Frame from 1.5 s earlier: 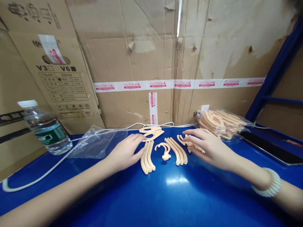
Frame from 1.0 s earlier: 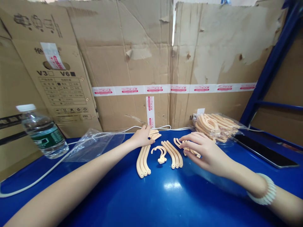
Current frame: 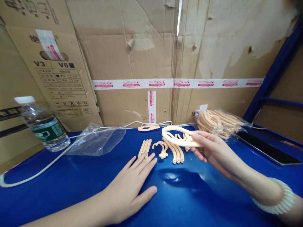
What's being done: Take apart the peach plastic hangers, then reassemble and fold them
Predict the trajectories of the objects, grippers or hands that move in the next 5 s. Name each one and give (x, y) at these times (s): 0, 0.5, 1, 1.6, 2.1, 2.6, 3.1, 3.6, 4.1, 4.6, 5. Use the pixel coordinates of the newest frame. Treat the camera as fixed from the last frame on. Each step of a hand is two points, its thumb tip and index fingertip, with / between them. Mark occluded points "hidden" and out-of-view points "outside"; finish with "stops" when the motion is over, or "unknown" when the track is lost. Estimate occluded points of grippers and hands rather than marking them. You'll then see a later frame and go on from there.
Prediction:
peach plastic folding hanger: (180, 137) (178, 144) (165, 183) (153, 165) (158, 169) (163, 167) (153, 165) (160, 181) (146, 208) (147, 211) (139, 196)
left hand: (154, 187)/(159, 160) (147, 164)/(150, 143) (166, 180)/(160, 189) (153, 160)/(156, 163) (159, 172)/(158, 179) (158, 169)/(161, 178) (145, 157)/(151, 165) (158, 174)/(157, 184) (163, 184)/(168, 195) (164, 183)/(160, 204) (159, 162)/(162, 173)
right hand: (190, 134)/(187, 141) (188, 136)/(188, 146) (181, 153)/(176, 169) (176, 156)/(171, 155) (168, 175)/(162, 169) (172, 169)/(172, 169) (181, 147)/(184, 149) (172, 171)/(177, 167) (171, 181)/(167, 187) unknown

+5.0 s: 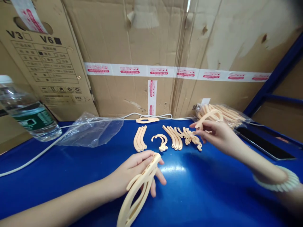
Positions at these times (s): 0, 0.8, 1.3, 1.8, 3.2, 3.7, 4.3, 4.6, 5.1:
peach plastic folding hanger: (139, 190) (147, 180) (148, 174) (153, 171) (154, 161) (153, 161) (151, 157) stops
peach hanger end piece: (207, 118) (197, 138) (195, 134) hidden hidden hidden hidden hidden hidden
curved peach hanger arm: hidden hidden hidden hidden hidden hidden (196, 124) (180, 134) (180, 135)
left hand: (161, 155)/(163, 166) (155, 148)/(157, 152) (150, 146)/(155, 147) (158, 158)/(159, 146) (158, 154)/(160, 157) (159, 155)/(159, 161) (155, 148)/(154, 159) stops
right hand: (194, 132)/(192, 133) (192, 147)/(183, 136) (195, 142)/(188, 138) (167, 192)/(158, 190) (173, 175)/(174, 181) (173, 174)/(172, 176) (192, 142)/(182, 146) (190, 141)/(180, 144) (185, 147)/(184, 151)

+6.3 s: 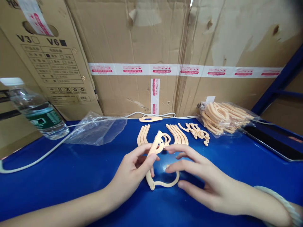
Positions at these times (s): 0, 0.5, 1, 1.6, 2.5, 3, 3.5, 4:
peach plastic folding hanger: (154, 163) (157, 164) (156, 162) (167, 171) (143, 192) (139, 178) (148, 170) (153, 171)
peach hanger end piece: hidden hidden hidden hidden (189, 168) (202, 126) (196, 130) hidden
left hand: (158, 152)/(159, 150) (161, 159)/(166, 161) (159, 161)/(164, 161) (159, 172)/(159, 174) (161, 160)/(161, 172) (156, 150)/(152, 153) (146, 146)/(147, 144) (148, 147)/(149, 149)
right hand: (183, 181)/(168, 174) (183, 172)/(169, 156) (179, 154)/(181, 157) (172, 173)/(173, 187) (181, 157)/(185, 171) (203, 128)/(193, 130) (202, 131)/(189, 129) (174, 191)/(164, 178)

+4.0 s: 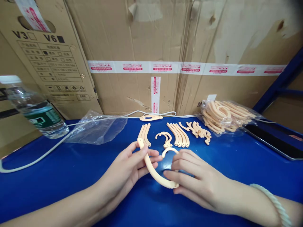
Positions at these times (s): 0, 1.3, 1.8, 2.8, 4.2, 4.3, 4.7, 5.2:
peach plastic folding hanger: (154, 170) (169, 193) hidden hidden hidden hidden hidden hidden
peach hanger hook: hidden hidden (184, 163) (167, 142) (162, 131) stops
left hand: (149, 146)/(150, 148) (158, 195)/(161, 209) (140, 146)/(142, 151) (141, 152)/(146, 151) (155, 170)/(153, 142) unknown
right hand: (175, 191)/(165, 177) (171, 208)/(173, 198) (175, 177)/(177, 174) (167, 146)/(163, 145) (175, 163)/(171, 136) (179, 155)/(173, 133) (213, 142)/(194, 127) (201, 141)/(189, 134)

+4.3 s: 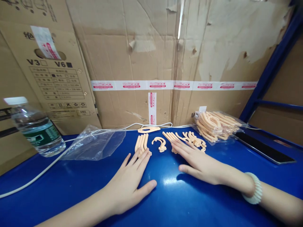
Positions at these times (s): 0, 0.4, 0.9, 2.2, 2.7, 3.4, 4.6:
peach plastic folding hanger: (149, 129) (149, 129) (149, 129) (149, 129) (149, 129) (153, 129) (174, 176)
right hand: (178, 166)/(171, 144) (209, 151)/(190, 137) (197, 151)/(186, 144) (190, 147)/(185, 140) (187, 149)/(179, 142) (194, 147)/(183, 146) (178, 175)/(181, 179)

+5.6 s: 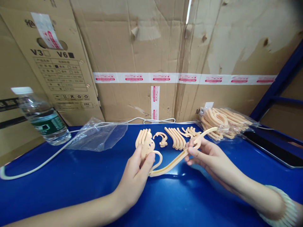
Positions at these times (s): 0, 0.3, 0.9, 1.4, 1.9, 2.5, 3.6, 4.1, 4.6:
peach plastic folding hanger: (163, 161) (175, 172) (165, 197) (167, 205) (159, 218) (157, 179) (163, 171) (163, 165) (163, 165)
peach hanger end piece: hidden hidden hidden hidden (223, 219) (201, 129) hidden hidden hidden
left hand: (155, 153)/(154, 160) (174, 183)/(165, 182) (173, 173)/(172, 187) (173, 179)/(168, 191) (172, 177)/(170, 193) (165, 155)/(166, 155) (163, 149)/(167, 154) (164, 154)/(164, 159) (160, 149)/(164, 154)
right hand: (187, 149)/(191, 150) (181, 162)/(185, 161) (186, 173)/(176, 177) (188, 189)/(178, 183) (197, 192)/(181, 187) (202, 132)/(197, 123) (173, 189)/(170, 190) (174, 179)/(174, 182) (178, 174)/(175, 179)

